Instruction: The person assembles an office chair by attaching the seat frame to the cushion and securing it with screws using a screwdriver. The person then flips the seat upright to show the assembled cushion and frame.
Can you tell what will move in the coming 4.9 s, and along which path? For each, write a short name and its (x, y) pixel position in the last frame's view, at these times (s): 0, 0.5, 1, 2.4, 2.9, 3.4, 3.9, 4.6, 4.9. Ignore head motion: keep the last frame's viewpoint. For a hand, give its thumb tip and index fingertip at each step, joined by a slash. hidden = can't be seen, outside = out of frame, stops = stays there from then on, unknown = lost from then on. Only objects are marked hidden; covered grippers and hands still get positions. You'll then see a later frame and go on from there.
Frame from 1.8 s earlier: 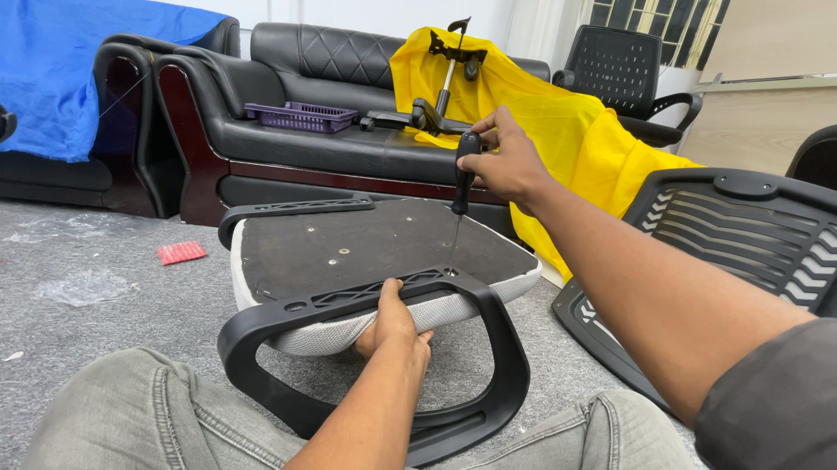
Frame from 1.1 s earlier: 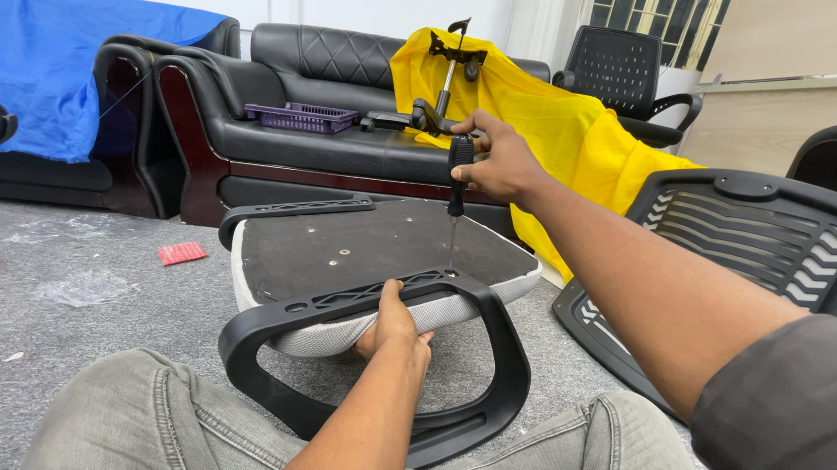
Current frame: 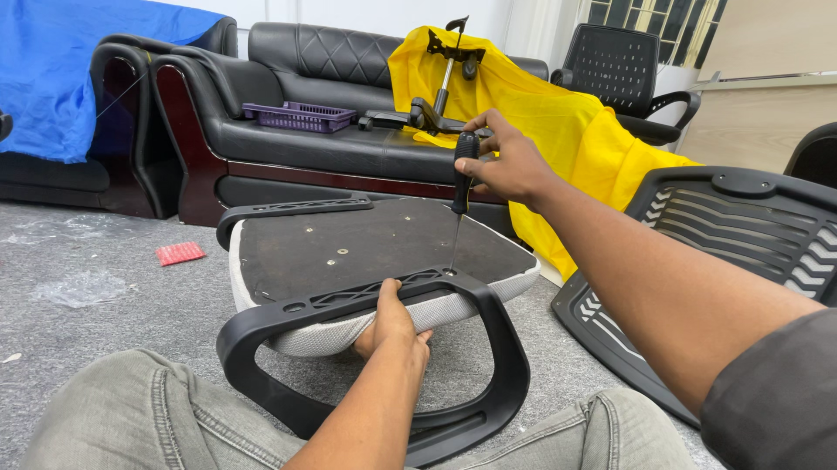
right hand: (461, 164)/(471, 131) (459, 166)/(471, 130) (454, 167)/(466, 131) (442, 172)/(465, 133) (457, 164)/(467, 134) (458, 158)/(466, 134) (459, 157)/(486, 133) (456, 168)/(472, 132) (467, 163)/(457, 133)

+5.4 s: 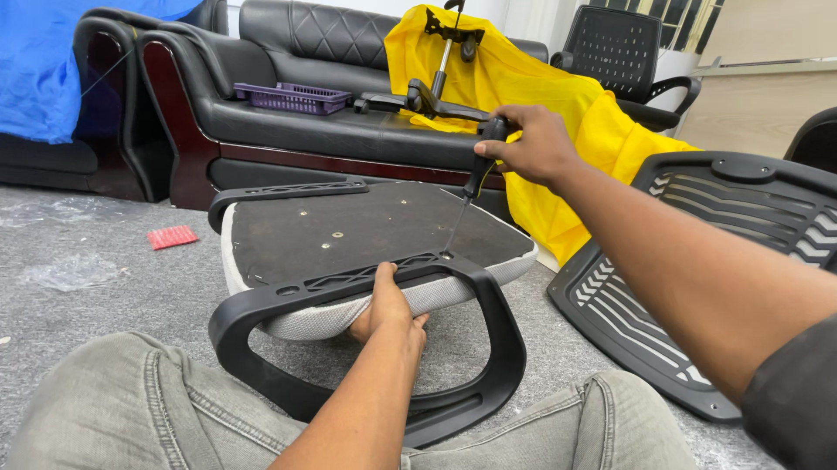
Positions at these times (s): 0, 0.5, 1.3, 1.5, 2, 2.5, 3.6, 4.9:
black-handled screwdriver: (473, 183) (460, 180) (454, 181) (456, 181) (460, 183) (452, 180) (512, 210) (646, 330)
left hand: (393, 266)/(393, 290) (394, 266)/(392, 289) (394, 266)/(384, 294) (394, 267)/(381, 297) (395, 268)/(384, 295) (398, 267)/(398, 289) (388, 264)/(386, 297) (535, 311)/(527, 318)
right hand: (476, 152)/(488, 130) (468, 147)/(458, 118) (459, 149)/(448, 116) (461, 147)/(451, 115) (465, 141)/(462, 126) (447, 150)/(439, 114) (535, 176)/(565, 177) (629, 336)/(635, 361)

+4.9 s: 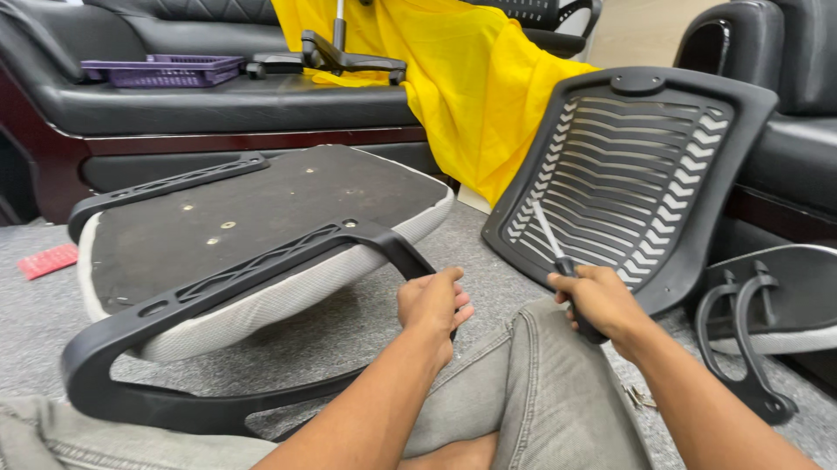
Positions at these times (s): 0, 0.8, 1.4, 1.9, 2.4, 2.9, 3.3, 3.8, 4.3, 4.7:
black-handled screwdriver: (565, 268) (690, 379) (672, 361) (590, 275) (524, 251) (452, 240) (398, 241) (378, 253) (371, 248) (372, 247)
chair seat cushion with black underside: (262, 228) (262, 228) (262, 228) (262, 228) (262, 228) (257, 226) (280, 227) (301, 224) stops
black plastic loop armrest: (255, 268) (255, 268) (255, 268) (255, 268) (258, 261) (258, 261) (319, 258) (380, 250) (378, 244) (381, 242)
small silver screw: hidden hidden (648, 375) (559, 292) (492, 272) (422, 262) (371, 268) (348, 285) (347, 280) (345, 278)
left hand: (458, 270)/(454, 278) (517, 286)/(512, 290) (488, 279)/(485, 282) (349, 238)/(332, 242) (129, 252)/(72, 243) (141, 292)/(150, 322) (209, 294)/(225, 305) (310, 286)/(284, 328) (349, 309)/(251, 271) (345, 328)/(302, 281)
right hand: (551, 277)/(559, 299) (677, 397)/(677, 392) (648, 375)/(660, 379) (564, 292)/(573, 298) (491, 272)/(503, 272) (421, 262)/(434, 262) (367, 270)/(380, 269) (348, 292)/(359, 288) (353, 280)/(357, 277) (351, 278)/(354, 275)

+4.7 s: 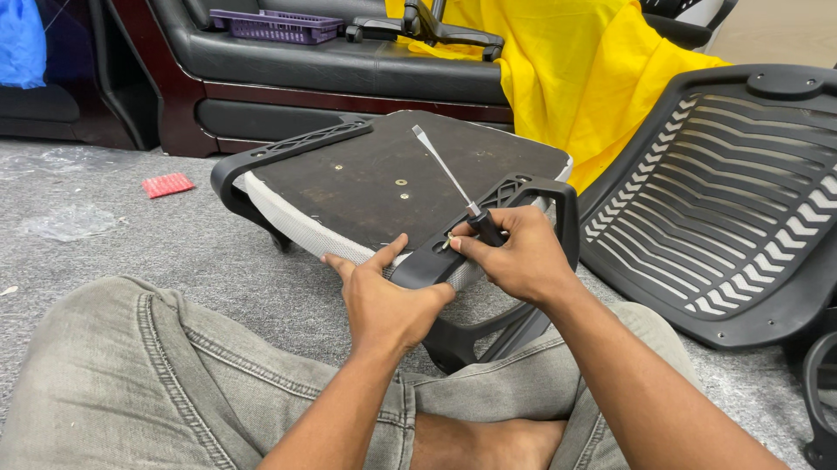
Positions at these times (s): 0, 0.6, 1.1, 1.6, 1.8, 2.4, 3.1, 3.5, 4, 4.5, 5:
black-handled screwdriver: (479, 215) (466, 220) (461, 222) (459, 222) (458, 221) (461, 209) (522, 138) (490, 149) (483, 152) (479, 152) (473, 152)
left hand: (442, 289)/(400, 239) (441, 289)/(403, 244) (443, 289)/(402, 244) (445, 290)/(402, 244) (445, 291)/(401, 243) (460, 257)/(442, 244) (437, 252)/(441, 250) stops
right hand: (454, 243)/(455, 240) (450, 248)/(449, 241) (446, 249)/(449, 246) (446, 246)/(455, 246) (443, 245)/(451, 245) (458, 235)/(458, 241) (525, 99)/(572, 44) (473, 111)/(522, 56) (483, 98)/(503, 58) (480, 103)/(490, 100) (459, 119)/(479, 101)

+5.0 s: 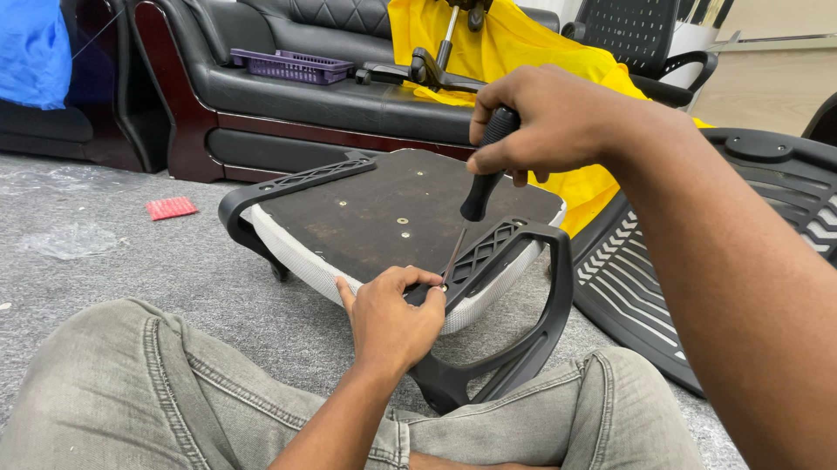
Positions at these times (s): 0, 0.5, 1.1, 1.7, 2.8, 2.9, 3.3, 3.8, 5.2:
left hand: (437, 292)/(441, 287) (455, 313)/(443, 286) stops
right hand: (468, 168)/(485, 152) (466, 154)/(492, 145) (458, 149)/(481, 134) (458, 153)/(481, 134) (457, 150)/(487, 130) (461, 149)/(495, 135) (462, 153)/(499, 144) (452, 158)/(475, 139) (471, 169)/(491, 155)

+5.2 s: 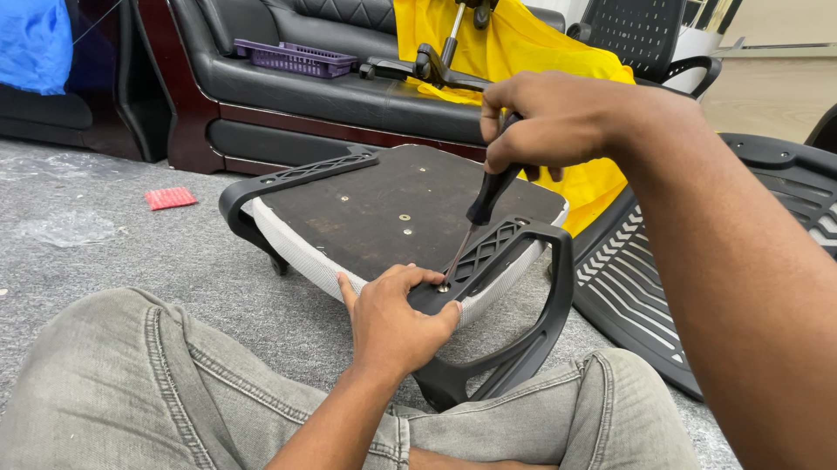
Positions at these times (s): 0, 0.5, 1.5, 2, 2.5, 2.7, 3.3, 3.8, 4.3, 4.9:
right hand: (480, 164)/(500, 151) (475, 161)/(506, 144) (476, 160)/(487, 140) (480, 167)/(484, 154) (476, 171)/(480, 147) (473, 164)/(515, 161) (470, 158)/(516, 162) (462, 160)/(515, 164) (463, 162)/(498, 159) (462, 164)/(516, 163)

